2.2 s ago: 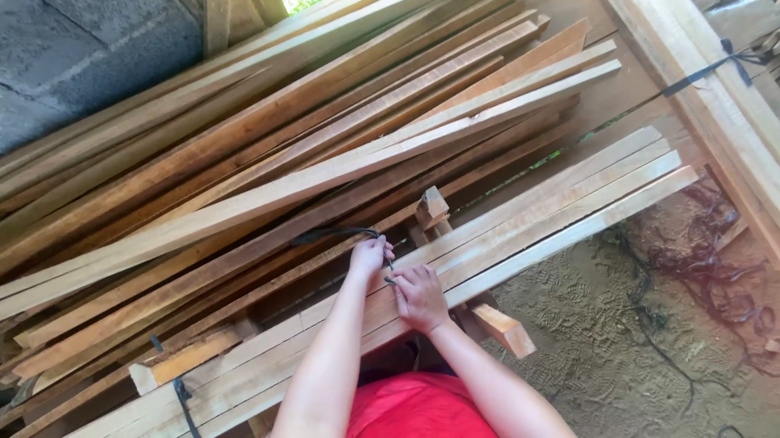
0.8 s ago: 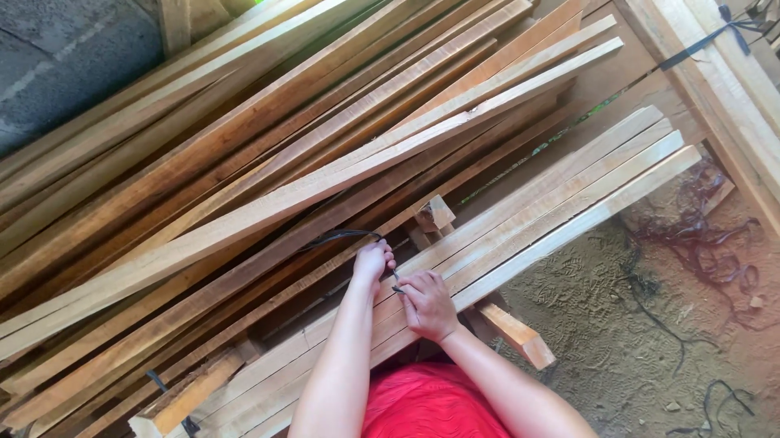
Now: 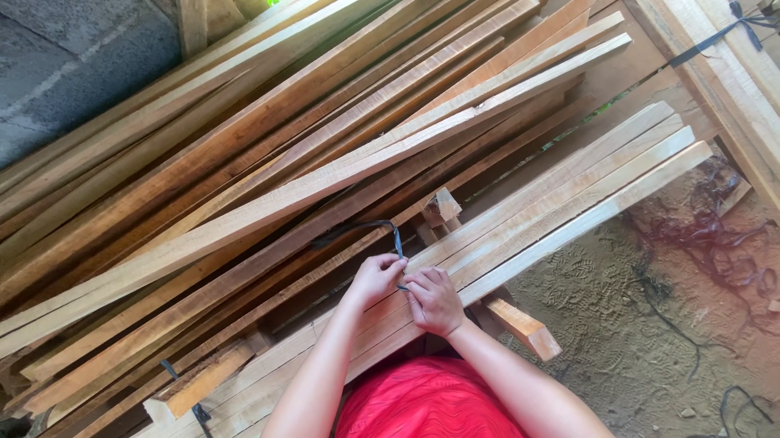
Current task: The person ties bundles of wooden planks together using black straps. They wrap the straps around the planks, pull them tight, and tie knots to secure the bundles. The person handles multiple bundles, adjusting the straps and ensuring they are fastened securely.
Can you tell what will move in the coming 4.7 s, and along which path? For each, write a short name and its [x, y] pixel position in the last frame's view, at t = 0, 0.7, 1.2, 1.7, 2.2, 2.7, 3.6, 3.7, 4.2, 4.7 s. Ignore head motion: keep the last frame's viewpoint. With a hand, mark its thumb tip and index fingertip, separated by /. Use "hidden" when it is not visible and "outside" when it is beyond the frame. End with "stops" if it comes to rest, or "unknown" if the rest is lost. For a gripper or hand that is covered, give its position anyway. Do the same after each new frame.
left hand: [405, 264]/[406, 265] [398, 243]/[403, 254] [396, 260]/[393, 260] [422, 332]/[390, 276] [423, 339]/[394, 274] [388, 265]/[388, 261] [391, 238]/[397, 240] [393, 240]/[400, 241] [382, 241]/[387, 246] [394, 240]/[399, 242]
right hand: [407, 295]/[404, 282] [406, 290]/[406, 280] [410, 291]/[408, 283] [408, 290]/[407, 284] [408, 291]/[408, 285] [406, 292]/[406, 286] [403, 290]/[400, 284] [404, 293]/[402, 287] [395, 247]/[396, 245] [398, 252]/[398, 254]

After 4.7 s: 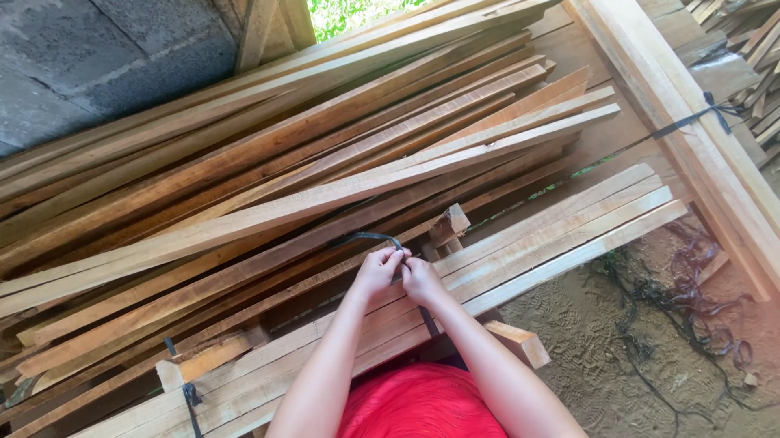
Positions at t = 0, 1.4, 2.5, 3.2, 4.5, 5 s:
black plastic strap: [402, 254] [416, 253] [410, 262] [411, 278] stops
left hand: [401, 254]/[404, 257] [406, 269]/[406, 269] [403, 258]/[403, 260] [407, 266]/[408, 265] [397, 248]/[403, 254] [400, 265]/[398, 265]
right hand: [404, 265]/[403, 268] [413, 271]/[412, 260] [407, 276]/[414, 282] [418, 289]/[420, 287] [424, 280]/[424, 275] [406, 259]/[409, 259]

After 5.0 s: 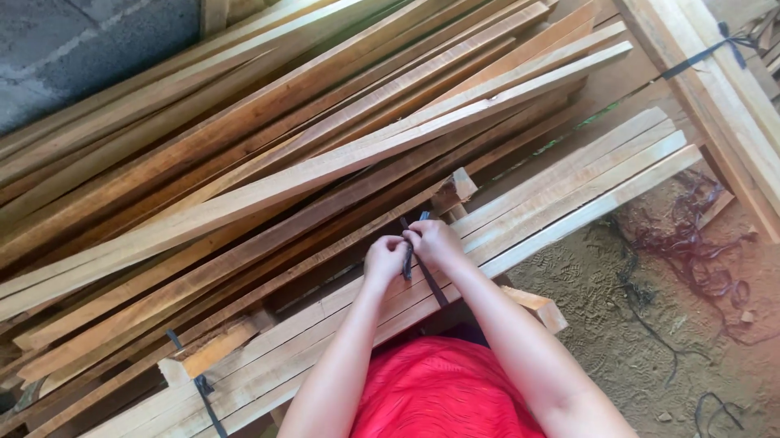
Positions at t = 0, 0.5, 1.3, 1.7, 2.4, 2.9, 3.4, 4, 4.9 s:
left hand: [401, 239]/[399, 239] [410, 252]/[411, 257] [413, 319]/[370, 283] [405, 325]/[363, 290] [379, 351]/[334, 308] [336, 344]/[350, 345] [327, 349]/[338, 342] [341, 345]/[349, 341] outside
right hand: [406, 233]/[410, 233] [401, 229]/[404, 227] [429, 307]/[436, 252] [435, 315]/[433, 252] [433, 317]/[432, 252] [469, 291]/[466, 289] [461, 268]/[459, 274] [442, 289]/[447, 292] [274, 388]/[269, 368]

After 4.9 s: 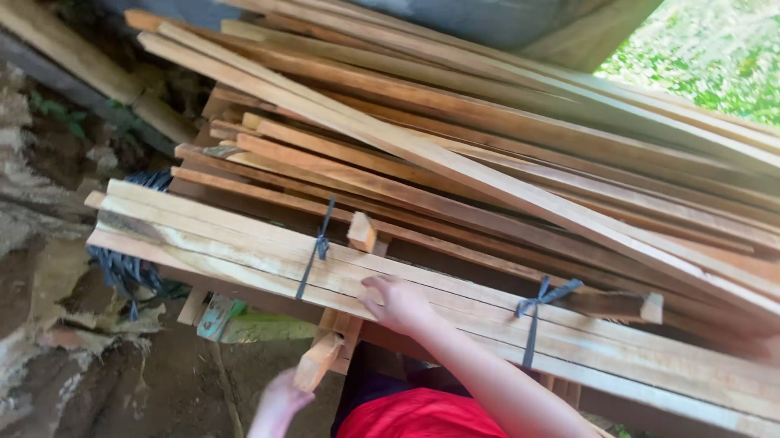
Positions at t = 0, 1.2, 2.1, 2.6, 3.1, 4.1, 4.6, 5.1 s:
bundle of pale wooden planks: [445, 310] [446, 310] [437, 319] [438, 318] [443, 320] [432, 311] [447, 330] [462, 328]
left hand: [298, 375]/[306, 366] [264, 269]/[282, 274] [393, 348]/[376, 349] [395, 315]/[403, 318] [382, 313]/[393, 310] [422, 333]/[421, 340] [551, 338]/[538, 299] [557, 353]/[535, 321]
right hand: [362, 300]/[366, 284] [273, 247]/[284, 225] [420, 295]/[448, 281] [424, 298]/[446, 290] [425, 298]/[447, 290] [437, 291]/[446, 280] [530, 374]/[501, 373] [537, 361]/[496, 358]

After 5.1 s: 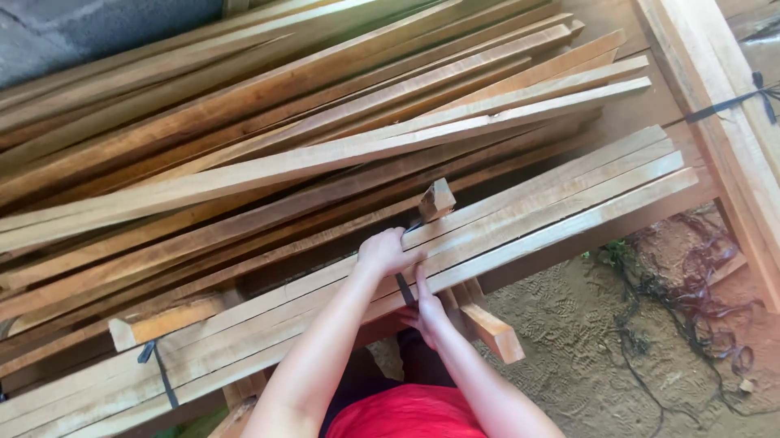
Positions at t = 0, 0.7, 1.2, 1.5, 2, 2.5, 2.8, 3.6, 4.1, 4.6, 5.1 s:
bundle of pale wooden planks: [335, 302] [308, 312] [306, 314] [306, 325] [325, 347] [351, 362] [344, 378] [378, 349] [366, 366] [356, 359] [348, 360]
left hand: [425, 257]/[401, 241] [313, 327]/[283, 308] [311, 328]/[275, 304] [307, 329]/[272, 291] [332, 357]/[315, 316] [348, 376]/[321, 338] [381, 296]/[374, 287] [460, 279]/[449, 281] [404, 319]/[395, 299] [366, 369]/[352, 327] [357, 373]/[342, 327]
right hand: [421, 272]/[402, 290] [283, 282]/[321, 276] [290, 277]/[316, 271] [291, 288]/[327, 277] [324, 346]/[349, 307] [358, 340]/[376, 321] [407, 351]/[407, 347] [453, 300]/[431, 310] [421, 362]/[428, 355] [385, 372]/[383, 328] [376, 382]/[382, 329]

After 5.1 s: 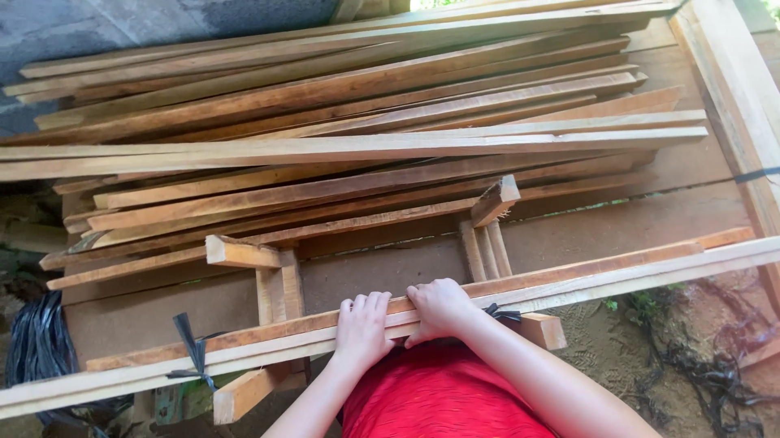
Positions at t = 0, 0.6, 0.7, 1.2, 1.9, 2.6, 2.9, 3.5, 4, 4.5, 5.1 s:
bundle of pale wooden planks: [390, 319] [385, 319] [382, 321] [349, 325] [338, 329] [328, 323] [320, 324] [344, 315] [366, 322] [371, 327] [374, 323]
left hand: [391, 340]/[385, 293] [392, 335]/[380, 296] [397, 332]/[378, 293] [120, 384]/[73, 398] [191, 345]/[217, 331] [187, 342]/[210, 329] [181, 339]/[212, 321] [191, 366]/[222, 345] [331, 362]/[339, 366] [301, 331]/[331, 307] [333, 317]/[343, 318]
right hand: [409, 349]/[422, 303] [397, 342]/[400, 294] [383, 324]/[391, 296] [236, 345]/[243, 325] [185, 335]/[220, 318] [178, 324]/[222, 333] [173, 327]/[214, 343] [218, 314]/[237, 302] [305, 324]/[322, 312] [304, 321]/[325, 329] [345, 303]/[371, 321]

